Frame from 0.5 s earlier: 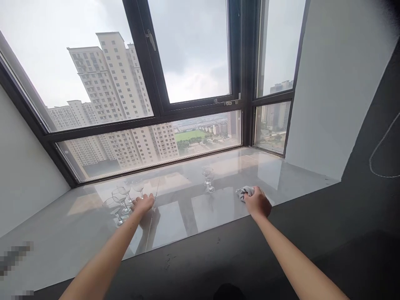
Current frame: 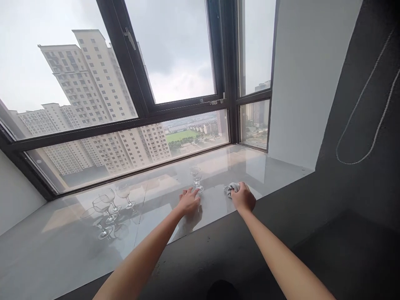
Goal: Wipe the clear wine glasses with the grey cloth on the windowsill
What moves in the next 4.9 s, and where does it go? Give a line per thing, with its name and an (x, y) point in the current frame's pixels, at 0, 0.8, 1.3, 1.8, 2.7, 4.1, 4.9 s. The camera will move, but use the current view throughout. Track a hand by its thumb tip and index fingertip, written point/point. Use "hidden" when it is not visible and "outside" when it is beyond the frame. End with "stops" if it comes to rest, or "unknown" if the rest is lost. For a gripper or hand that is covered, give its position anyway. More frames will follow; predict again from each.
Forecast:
clear wine glass: (198, 181) (148, 195) (125, 204) stops
clear wine glass: (196, 171) (196, 171) (196, 171) (196, 171) (170, 194) (115, 224) (115, 229)
left hand: (198, 198)/(199, 190) (158, 207)/(159, 203) (136, 216)/(135, 211) (180, 204)/(180, 195) (169, 212)/(173, 204) (128, 232)/(132, 225) (136, 230)/(139, 228)

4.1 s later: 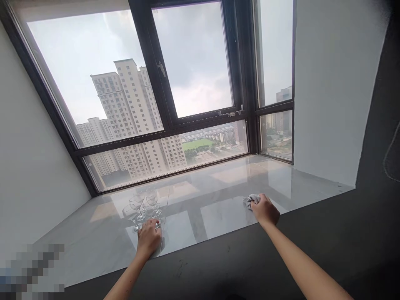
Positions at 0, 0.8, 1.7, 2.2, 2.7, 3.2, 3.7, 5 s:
clear wine glass: (154, 216) (157, 219) (175, 207) (183, 204) stops
left hand: (156, 229)/(159, 224) (162, 227)/(165, 226) (180, 214)/(180, 217) (189, 213)/(185, 214) (190, 213)/(186, 208) (189, 211)/(186, 209) (189, 212)/(185, 213) (188, 213)/(187, 215)

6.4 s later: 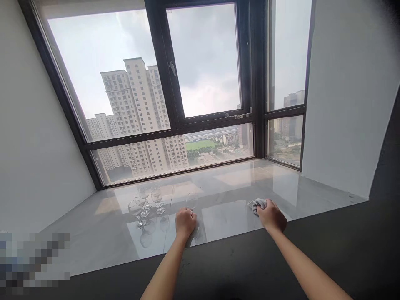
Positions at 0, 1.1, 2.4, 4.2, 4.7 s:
grey cloth: (258, 206) (258, 206) (258, 206) (198, 202) (193, 183)
right hand: (260, 204)/(263, 204) (260, 204)/(263, 205) (260, 204)/(263, 202) (206, 204)/(199, 181) (199, 186)/(195, 170)

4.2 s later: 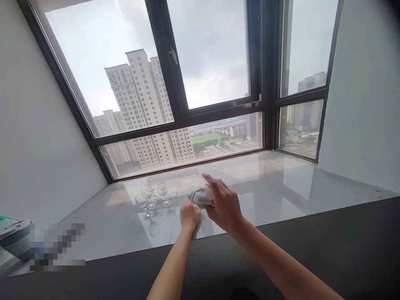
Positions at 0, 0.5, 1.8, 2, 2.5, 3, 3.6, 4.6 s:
grey cloth: (202, 197) (197, 176) (189, 187) (188, 186) (194, 185) (192, 183) (187, 187) (206, 174)
right hand: (210, 198)/(203, 175) (204, 179)/(200, 163) (194, 185)/(191, 173) (186, 188)/(190, 174) (195, 188)/(200, 167) (197, 186)/(191, 170) (191, 189)/(185, 178) (206, 172)/(213, 164)

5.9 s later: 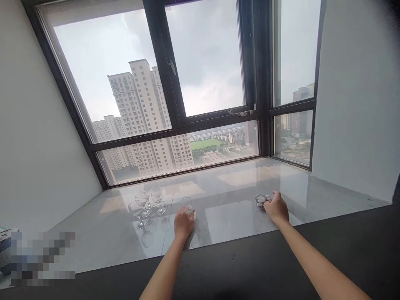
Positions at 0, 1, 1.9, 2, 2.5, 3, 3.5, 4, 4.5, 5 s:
right hand: (270, 199)/(273, 191) (260, 197)/(262, 189) stops

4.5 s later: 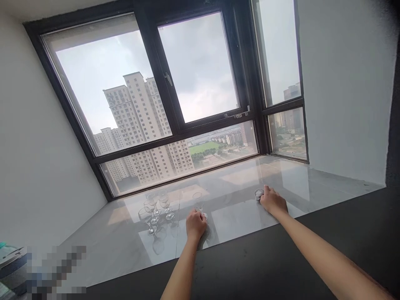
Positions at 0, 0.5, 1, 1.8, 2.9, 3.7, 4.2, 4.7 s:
clear wine glass: (199, 203) (199, 204) (199, 204) (199, 204) (206, 201) (218, 189) stops
left hand: (202, 214)/(203, 221) (202, 216)/(203, 221) (203, 215)/(203, 220) (202, 215)/(203, 219) (208, 219)/(211, 214) (226, 204)/(223, 201) (225, 204)/(220, 199) (227, 204)/(223, 200)

